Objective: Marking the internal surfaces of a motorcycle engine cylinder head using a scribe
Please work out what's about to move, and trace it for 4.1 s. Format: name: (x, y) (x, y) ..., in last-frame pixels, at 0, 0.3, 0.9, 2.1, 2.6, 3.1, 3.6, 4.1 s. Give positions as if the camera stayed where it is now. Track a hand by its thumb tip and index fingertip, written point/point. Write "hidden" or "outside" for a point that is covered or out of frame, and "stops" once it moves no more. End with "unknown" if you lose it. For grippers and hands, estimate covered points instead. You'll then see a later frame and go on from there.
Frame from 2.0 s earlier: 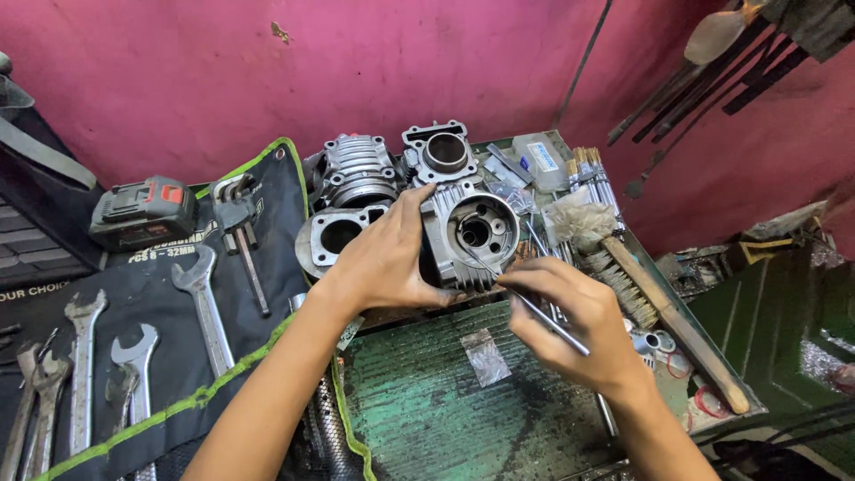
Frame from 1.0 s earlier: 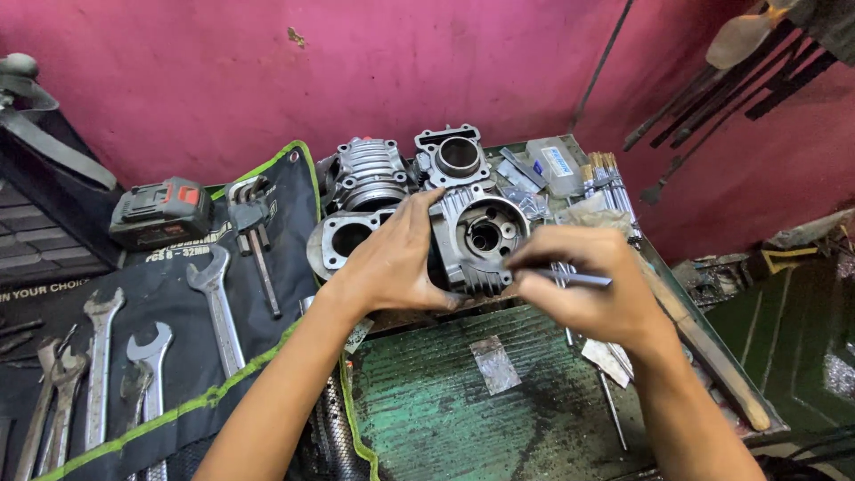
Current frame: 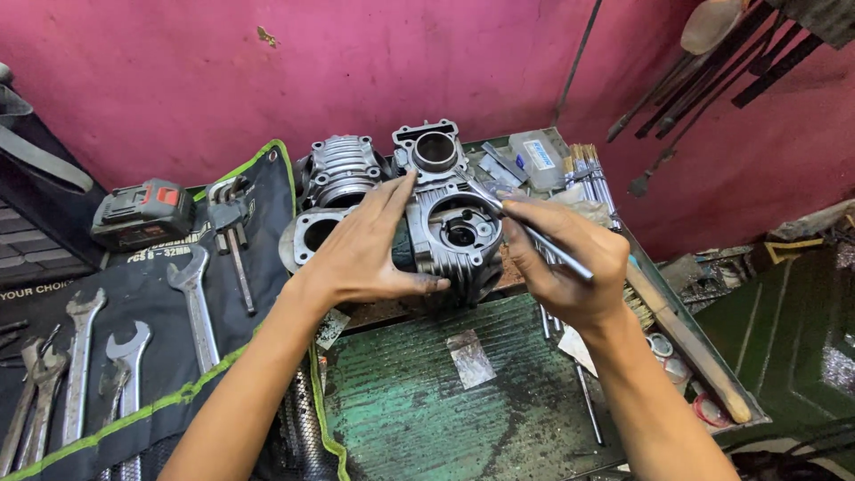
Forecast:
slim metal scribe: (533, 231) (531, 235) (548, 233) (556, 239) (551, 220) (577, 199) (559, 214) (570, 205)
right hand: (503, 221)/(505, 213) (509, 225)/(500, 229) (524, 223)/(514, 237) (533, 233)/(524, 245) (532, 203)/(515, 222) (561, 187)/(548, 207) (543, 201)/(530, 223) (564, 192)/(555, 210)

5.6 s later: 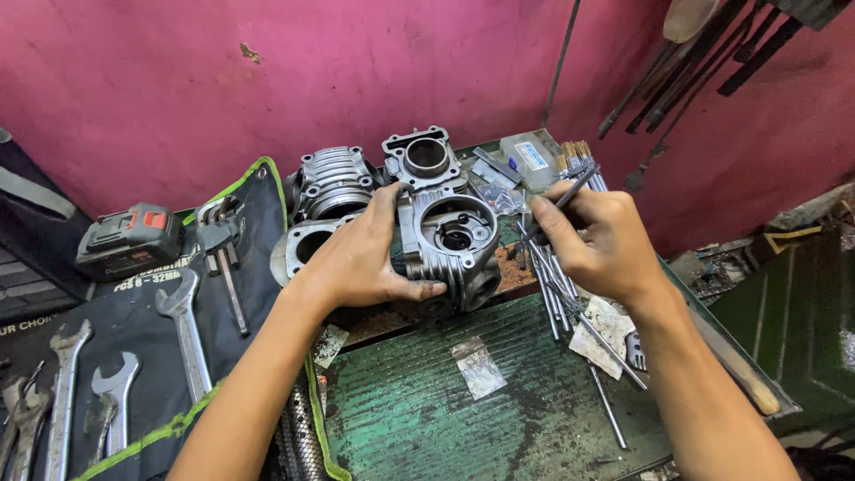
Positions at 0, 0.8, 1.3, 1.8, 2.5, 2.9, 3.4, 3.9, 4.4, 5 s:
slim metal scribe: (552, 211) (556, 202) (595, 190) (578, 200) (505, 261) (490, 272) (497, 267) (487, 266) (489, 275) (493, 261)
left hand: (441, 296)/(406, 185) (429, 304)/(415, 175) (426, 303)/(418, 178) (418, 309)/(411, 181) (435, 316)/(409, 183) (430, 325)/(406, 189) (432, 321)/(404, 193) (443, 317)/(405, 190) (450, 321)/(408, 196) (442, 317)/(398, 199)
right hand: (536, 201)/(533, 214) (542, 187)/(532, 212) (571, 170)/(552, 197) (548, 193)/(536, 212) (477, 255)/(467, 256) (465, 265)/(447, 265) (479, 261)/(460, 263) (471, 261)/(458, 265) (471, 266)/(453, 270) (480, 258)/(464, 262)

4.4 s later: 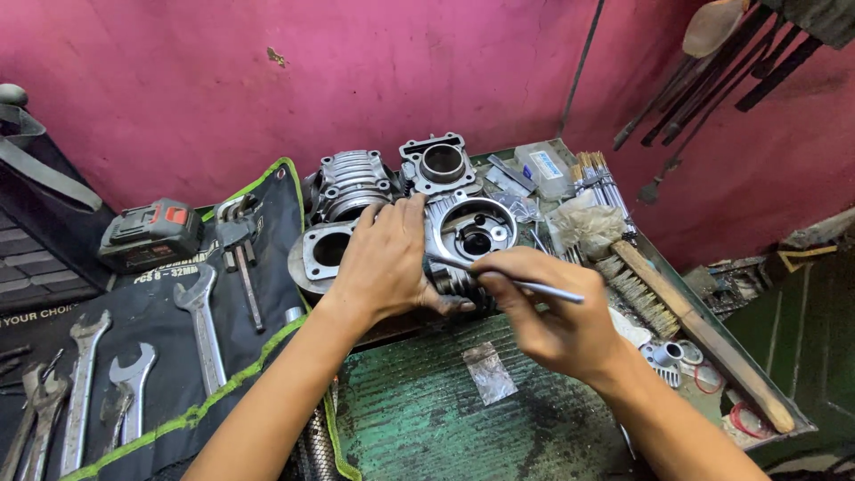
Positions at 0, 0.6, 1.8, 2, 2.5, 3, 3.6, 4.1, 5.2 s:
slim metal scribe: (506, 279) (510, 266) (477, 222) (470, 218) (502, 206) (474, 219) (476, 218) (487, 214) (485, 219)
left hand: (462, 325)/(424, 200) (454, 320)/(414, 202) (464, 319)/(408, 219) stops
right hand: (488, 269)/(471, 273) (498, 263)/(481, 265) (451, 214)/(443, 213) (459, 213)/(452, 214) (479, 197)/(468, 197) (462, 214)/(452, 210) (462, 212)/(449, 207) (469, 202)/(456, 198) (468, 211)/(455, 207)

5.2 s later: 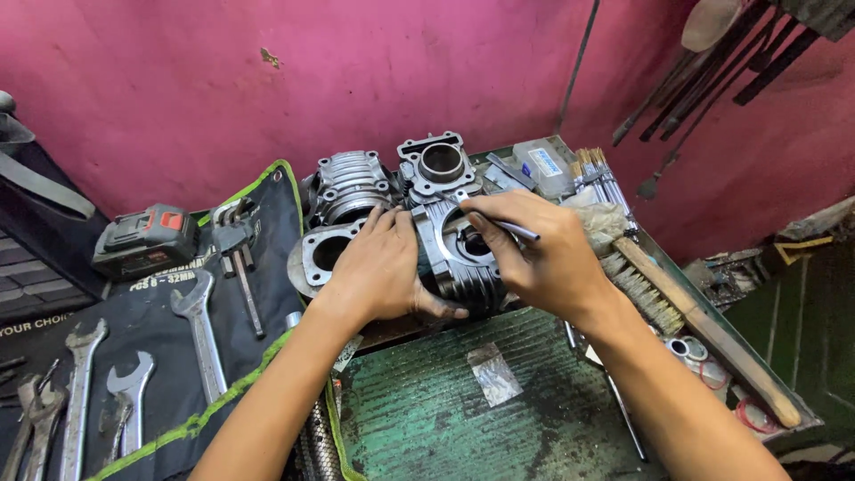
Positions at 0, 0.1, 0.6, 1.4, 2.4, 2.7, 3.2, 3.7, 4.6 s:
slim metal scribe: (492, 220) (484, 225) (503, 220) (498, 222) (527, 226) (529, 239) (552, 243) (564, 255) (558, 249)
left hand: (464, 324)/(409, 223) (468, 325)/(411, 224) (464, 322)/(411, 223) (465, 323)/(411, 223) (467, 326)/(411, 217) (467, 326)/(411, 217) (458, 325)/(411, 185) (453, 328)/(433, 200) (473, 305)/(430, 181)
right hand: (474, 213)/(460, 209) (469, 221)/(456, 217) (484, 211)/(466, 210) (484, 215)/(471, 223) (504, 218)/(490, 237) (508, 228)/(501, 253) (519, 231)/(518, 260) (538, 241)/(540, 272) (538, 236)/(538, 259)

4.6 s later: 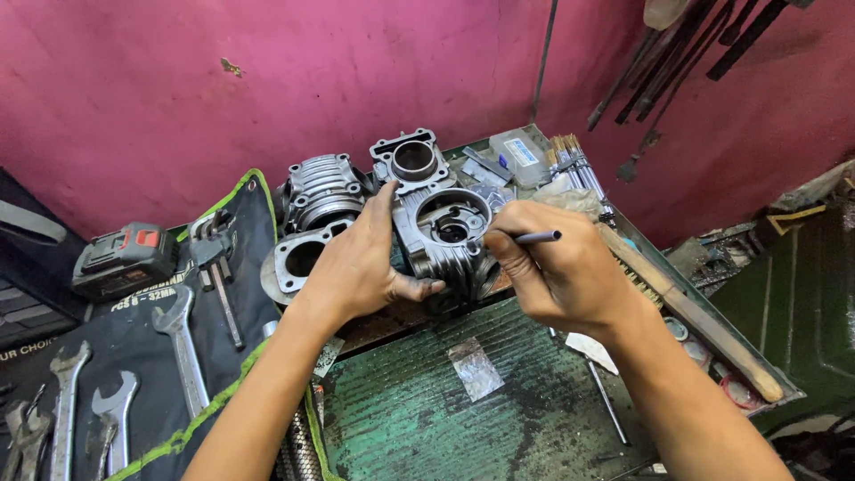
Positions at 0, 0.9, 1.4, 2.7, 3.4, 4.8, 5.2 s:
right hand: (489, 229)/(495, 252) (477, 245)/(469, 256) (480, 238)/(476, 251) (479, 222)/(475, 241) (474, 231)/(466, 245) (471, 242)/(463, 252) (480, 239)/(471, 253)

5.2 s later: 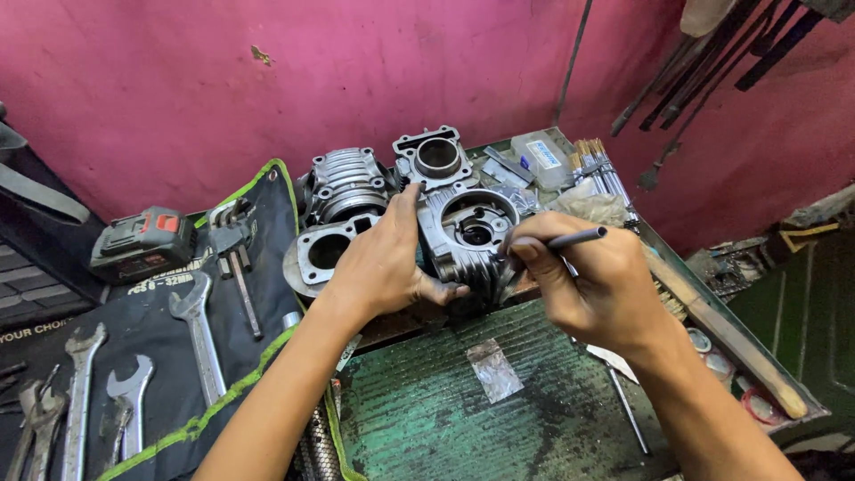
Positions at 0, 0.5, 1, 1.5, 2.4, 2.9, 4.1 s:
slim metal scribe: (545, 244) (543, 233) (558, 243) (540, 245) (524, 238) (528, 237) (530, 216)
left hand: (460, 310)/(417, 185) (459, 309)/(419, 183) (456, 320)/(418, 200) stops
right hand: (520, 240)/(507, 253) (513, 230)/(500, 240) (529, 235)/(513, 252) (519, 238)/(506, 256) (501, 237)/(498, 251) (505, 234)/(494, 248) (500, 215)/(485, 226)

